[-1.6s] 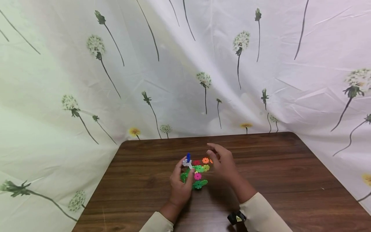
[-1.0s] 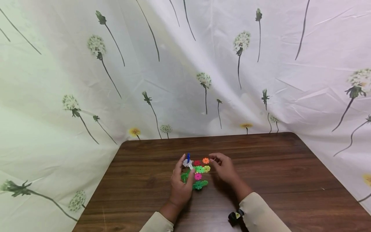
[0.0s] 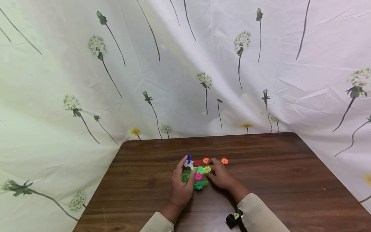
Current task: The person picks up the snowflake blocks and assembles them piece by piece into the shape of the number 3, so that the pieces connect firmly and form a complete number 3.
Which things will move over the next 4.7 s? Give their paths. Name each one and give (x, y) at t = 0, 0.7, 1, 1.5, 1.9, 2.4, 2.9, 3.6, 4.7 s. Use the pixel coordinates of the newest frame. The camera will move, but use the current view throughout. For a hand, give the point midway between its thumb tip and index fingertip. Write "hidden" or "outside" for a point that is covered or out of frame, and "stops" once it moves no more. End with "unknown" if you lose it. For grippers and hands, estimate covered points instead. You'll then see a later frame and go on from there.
red snowflake block: hidden (211, 171) (213, 170) (214, 169) (209, 161) (210, 152) (201, 153) (197, 155) (191, 158)
right hand: (197, 173) (202, 171) (203, 172) (203, 172) (199, 165) (200, 154) (194, 152) (190, 155) (185, 160)

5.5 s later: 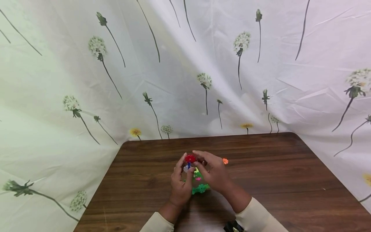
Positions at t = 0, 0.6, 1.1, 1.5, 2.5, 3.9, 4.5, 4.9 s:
pink snowflake block: (198, 179) (198, 179) (198, 179) (198, 179) hidden (207, 164) (207, 159) (205, 156)
right hand: (186, 158) (200, 149) (197, 161) (194, 168) (195, 179) (198, 163) (199, 158) (197, 157)

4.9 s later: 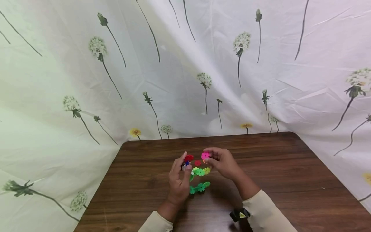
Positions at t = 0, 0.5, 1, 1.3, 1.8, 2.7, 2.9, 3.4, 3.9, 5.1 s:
pink snowflake block: (205, 156) (203, 156) (202, 156) (201, 157) (200, 158) (200, 161) (198, 159) (190, 156) stops
right hand: (197, 156) (194, 156) (193, 156) (192, 158) (190, 159) (189, 162) (188, 160) (196, 150) (197, 157) (196, 169)

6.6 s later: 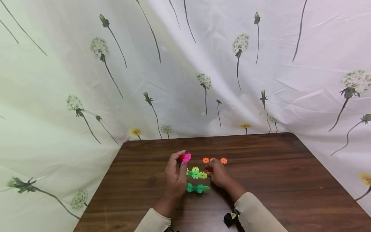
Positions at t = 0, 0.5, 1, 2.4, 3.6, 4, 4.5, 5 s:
red snowflake block: (181, 158) (185, 154) (187, 154) (191, 156) (188, 157) stops
pink snowflake block: (187, 157) (192, 152) (194, 152) (198, 155) (195, 155) stops
red snowflake block: (209, 173) (210, 169) (209, 157) (205, 151) (203, 153) stops
left hand: (178, 156) (183, 152) (185, 152) (192, 154) stops
right hand: (198, 171) (199, 170) (199, 161) (197, 154) (197, 152) (203, 149) (203, 154) (204, 157)

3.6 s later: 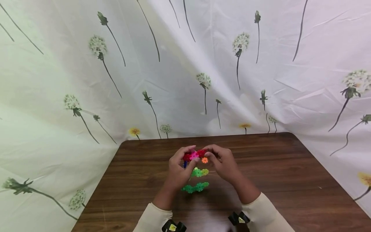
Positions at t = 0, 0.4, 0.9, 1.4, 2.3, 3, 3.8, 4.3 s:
yellow snowflake block: (196, 169) (196, 169) (196, 169) (196, 169) (196, 169) (205, 171) (210, 165) (211, 153)
right hand: (196, 152) (202, 149) (202, 154) (203, 157) (195, 172) (197, 172) (198, 165) (201, 152)

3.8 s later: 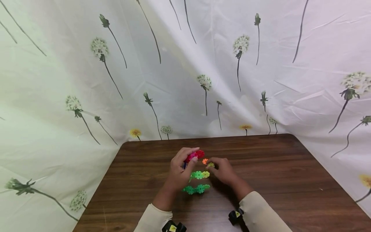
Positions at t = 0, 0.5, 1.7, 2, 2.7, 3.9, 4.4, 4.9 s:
red snowflake block: (187, 159) (188, 159) hidden hidden (185, 158) (178, 157) stops
pink snowflake block: (192, 155) (193, 155) (194, 157) (194, 157) (191, 156) (181, 155) stops
red snowflake block: (200, 154) (201, 153) (200, 155) (200, 155) (197, 154) (187, 152) stops
yellow snowflake block: (210, 166) (212, 154) (208, 156) (208, 156) (205, 156) (195, 155) stops
left hand: (191, 154) (191, 153) (192, 154) (193, 154) (188, 155) (181, 151) stops
right hand: (198, 166) (201, 153) (196, 157) (195, 157) (202, 155) (216, 159) (217, 160) (215, 163)

